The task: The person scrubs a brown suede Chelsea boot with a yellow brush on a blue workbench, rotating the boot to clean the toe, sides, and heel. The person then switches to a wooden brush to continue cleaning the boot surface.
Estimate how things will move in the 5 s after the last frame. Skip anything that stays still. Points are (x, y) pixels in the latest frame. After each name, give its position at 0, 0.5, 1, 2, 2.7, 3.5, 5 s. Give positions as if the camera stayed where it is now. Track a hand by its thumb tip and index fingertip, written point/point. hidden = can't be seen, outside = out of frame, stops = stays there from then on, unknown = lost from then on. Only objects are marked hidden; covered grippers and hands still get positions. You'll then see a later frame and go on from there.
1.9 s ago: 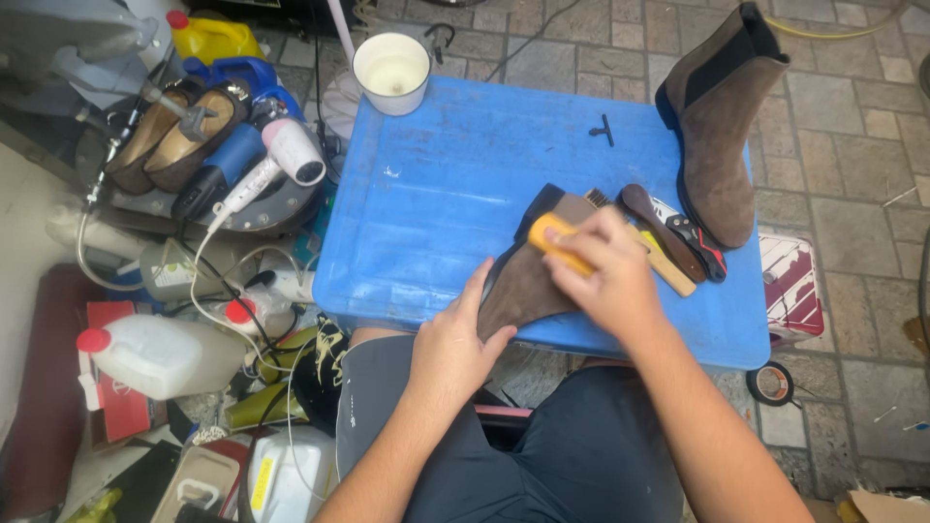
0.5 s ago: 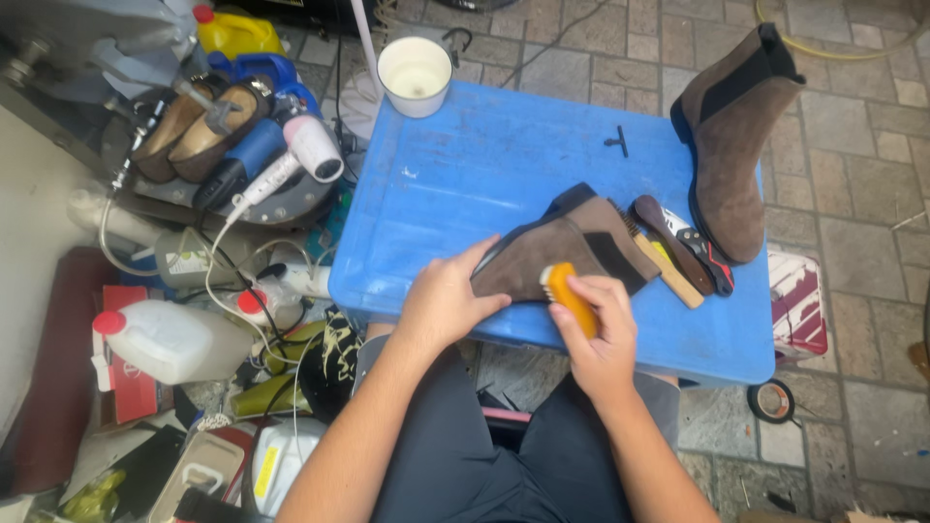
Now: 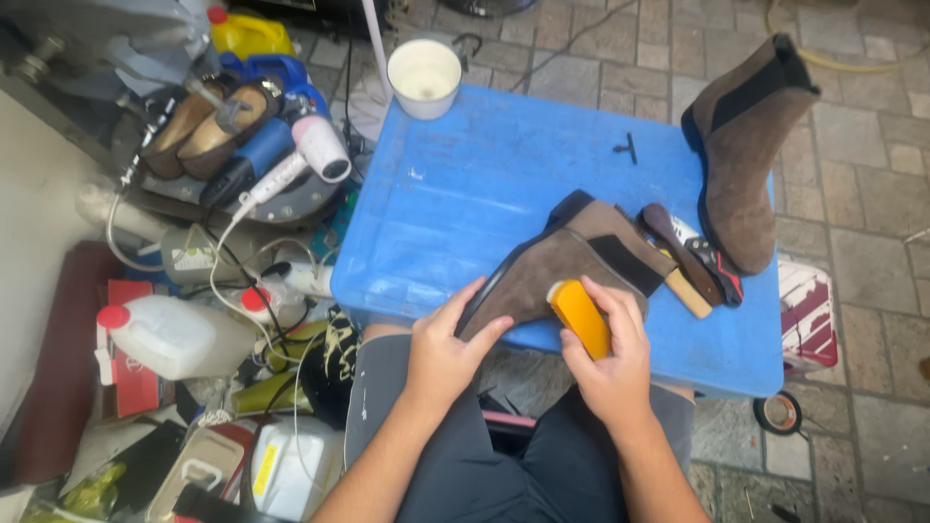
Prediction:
brown suede Chelsea boot: (570, 269) (572, 300) (567, 292) (568, 293) (569, 282) (567, 296) (542, 290)
yellow brush with white bristles: (580, 317) (540, 332) (534, 307) (512, 311) (525, 294) (601, 296) (660, 380)
left hand: (506, 324)/(478, 279) (501, 345)/(481, 284) (504, 344)/(482, 278) (505, 333)/(480, 272) (507, 332)/(483, 273) (511, 346)/(482, 286) (493, 357)/(463, 316)
right hand: (567, 334)/(585, 286) (525, 348)/(545, 302) (521, 323)/(523, 288) (519, 305)/(526, 281) (522, 296)/(531, 274) (582, 311)/(596, 285) (667, 384)/(672, 355)

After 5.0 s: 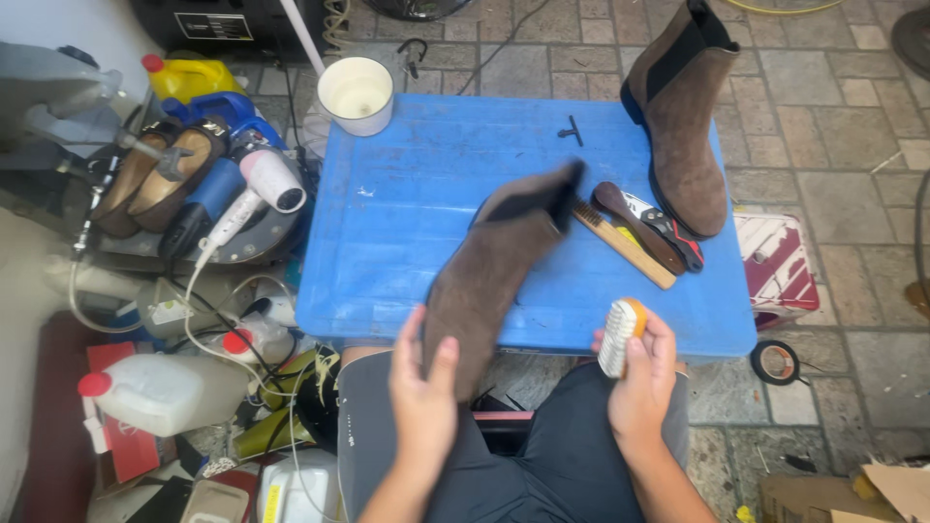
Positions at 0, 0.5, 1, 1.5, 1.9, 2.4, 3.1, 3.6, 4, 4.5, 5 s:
brown suede Chelsea boot: (491, 269) (593, 263) (515, 273) (468, 264) (468, 275) (481, 286) (475, 280) (472, 271) (467, 271) (458, 264) (458, 262)
yellow brush with white bristles: (620, 336) (653, 389) (658, 360) (619, 275) (620, 268) (599, 260) (610, 247) (604, 244) (619, 240) (607, 248) (576, 268)
left hand: (452, 342)/(419, 308) (624, 434)/(574, 347) (473, 291)/(427, 206) (445, 331)/(344, 246) (446, 340)/(372, 266) (444, 319)/(393, 258) (431, 270)/(415, 258) (427, 262)/(415, 259) (414, 253)/(406, 256) (407, 246)/(402, 249) (405, 246)/(398, 247)
right hand: (626, 338)/(628, 309) (616, 384)/(634, 371) (610, 377)/(643, 355) (584, 270)/(602, 263) (587, 268)/(607, 257) (583, 271)/(610, 239) (583, 256)/(610, 226) (592, 248)/(612, 220) (607, 246)/(623, 219) (592, 260)/(605, 229) (567, 280)/(582, 244)

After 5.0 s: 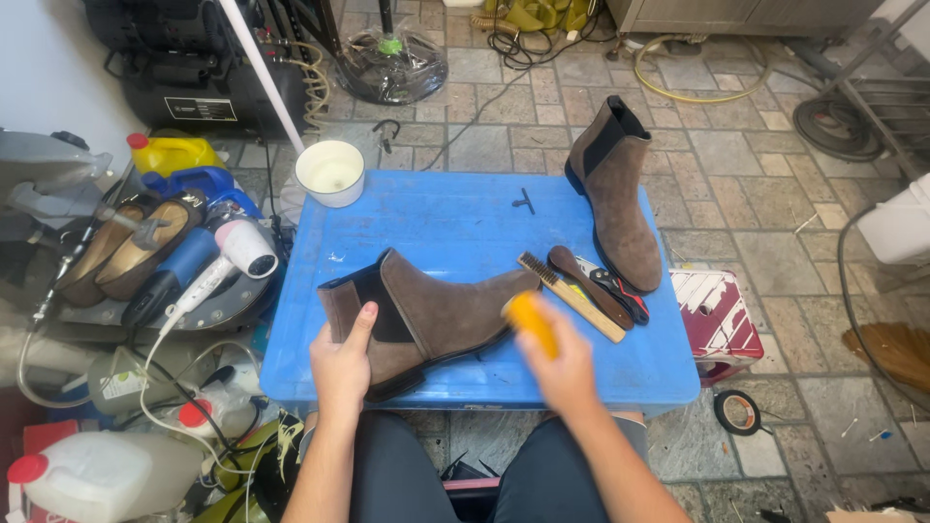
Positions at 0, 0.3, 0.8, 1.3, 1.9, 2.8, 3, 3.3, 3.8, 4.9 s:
brown suede Chelsea boot: (421, 320) (433, 326) (451, 346) (446, 354) (434, 356) (431, 350) (427, 346) (431, 336) (437, 326) (445, 356)
yellow brush with white bristles: (532, 323) (532, 319) (544, 323) (543, 329) (550, 343) (535, 353) (542, 350) (573, 333) (572, 337) (580, 340)
left hand: (370, 306)/(364, 307) (384, 320)/(372, 316) (409, 359)/(391, 345) (405, 364)/(386, 345) (388, 359)/(374, 342) (383, 349)/(368, 334) (376, 340)/(367, 335) (378, 324)/(368, 320) (322, 314)/(357, 333) (370, 393)/(340, 356)
right hand: (524, 334)/(536, 300) (518, 330)/(540, 300) (530, 337)/(550, 308) (534, 335)/(550, 301) (538, 348)/(558, 316) (526, 367)/(538, 327) (532, 362)/(547, 324) (564, 336)/(585, 313) (569, 345)/(582, 319) (579, 344)/(589, 319)

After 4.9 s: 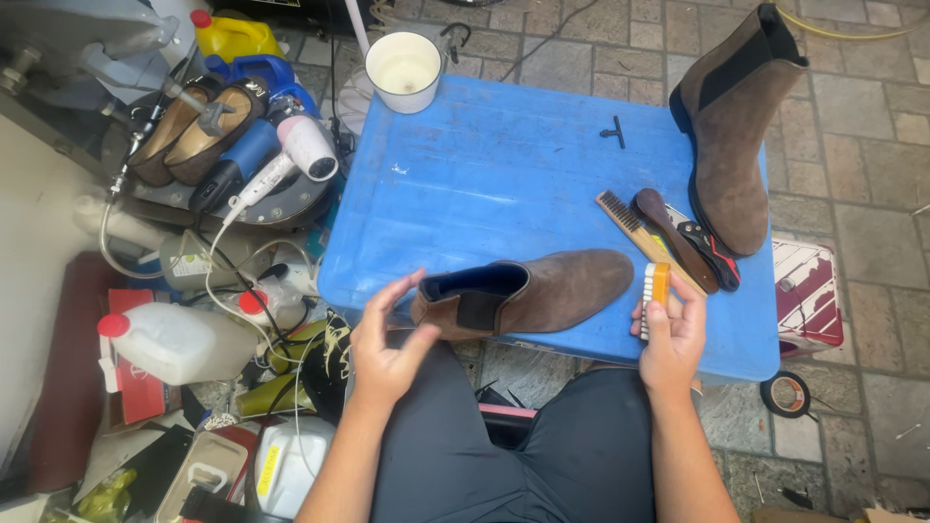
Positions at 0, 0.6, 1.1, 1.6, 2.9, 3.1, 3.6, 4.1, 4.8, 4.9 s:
brown suede Chelsea boot: (516, 296) (500, 253) (495, 257) (491, 234) (468, 226) (469, 229) (478, 231) stops
yellow brush with white bristles: (654, 299) (645, 295) (605, 273) (570, 238) (488, 317) (501, 291) (516, 309) (521, 322) (531, 293) (525, 312)
left hand: (435, 323)/(407, 282) (390, 217)/(401, 251) (386, 261)/(376, 221) (492, 313)/(475, 228) (388, 246)/(395, 256) (384, 244)/(401, 243) (388, 266)/(412, 253) (405, 285)/(427, 268) (420, 294)/(417, 285) (420, 293)/(420, 283)
right hand: (653, 303)/(668, 278) (644, 301)/(659, 275) (601, 283)/(615, 255) (565, 245)/(574, 220) (485, 326)/(492, 291) (496, 300)/(509, 266) (513, 323)/(514, 278) (516, 337)/(519, 296) (524, 314)/(527, 265) (525, 331)/(522, 284)

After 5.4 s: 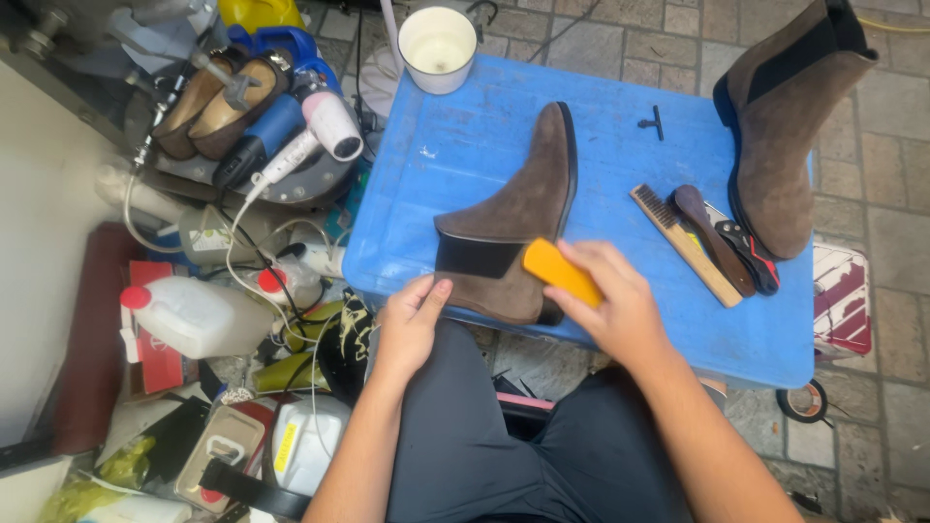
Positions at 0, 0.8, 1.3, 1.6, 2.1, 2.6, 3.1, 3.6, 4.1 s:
yellow brush with white bristles: (562, 273) (549, 333) (574, 311) (561, 340) (555, 341) (551, 329) (561, 306) (527, 313) (533, 324)
left hand: (450, 281)/(453, 280) (445, 288)/(441, 248) (443, 288)/(445, 254) stops
right hand: (551, 293)/(565, 244) (561, 353)/(545, 313) (574, 329)/(576, 290) (563, 355)/(555, 316) (555, 360)/(550, 321) (554, 346)/(549, 308) (564, 320)/(565, 282) (532, 337)/(523, 292) (541, 344)/(525, 300)

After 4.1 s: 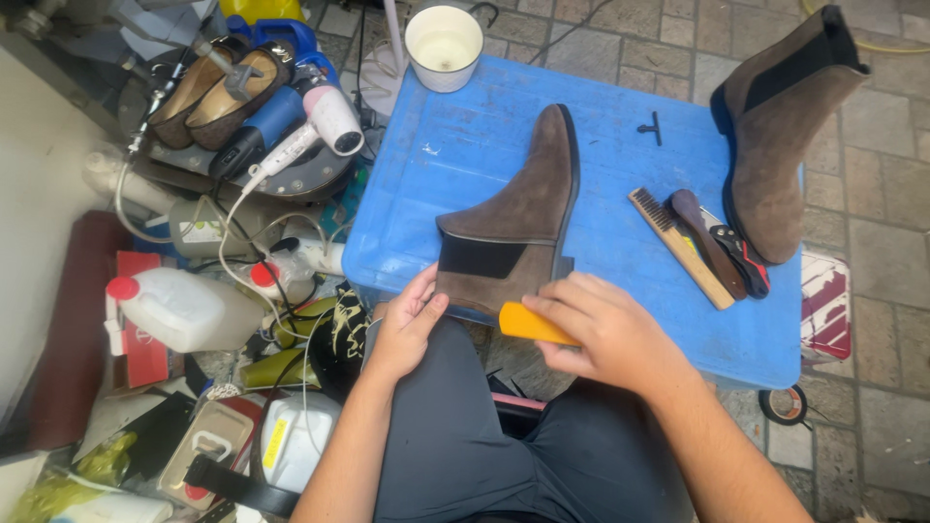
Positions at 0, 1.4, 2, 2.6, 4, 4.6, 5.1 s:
brown suede Chelsea boot: (517, 224) (521, 224) (514, 214) (512, 213) (509, 211) (541, 225) (546, 251)
yellow brush with white bristles: (539, 324) (602, 250) (591, 314) (672, 293) (679, 291) (667, 295) (679, 308)
left hand: (446, 295)/(447, 259) (447, 295)/(450, 260) (435, 265)/(429, 234) (452, 216)/(385, 131) (396, 180)/(415, 163) (535, 199)/(518, 177) (536, 216)/(513, 223)
right hand: (547, 345)/(533, 300) (589, 270)/(603, 226) (586, 333)/(590, 295) (682, 302)/(688, 281) (686, 296)/(690, 273) (667, 299)/(682, 269) (641, 304)/(654, 290)

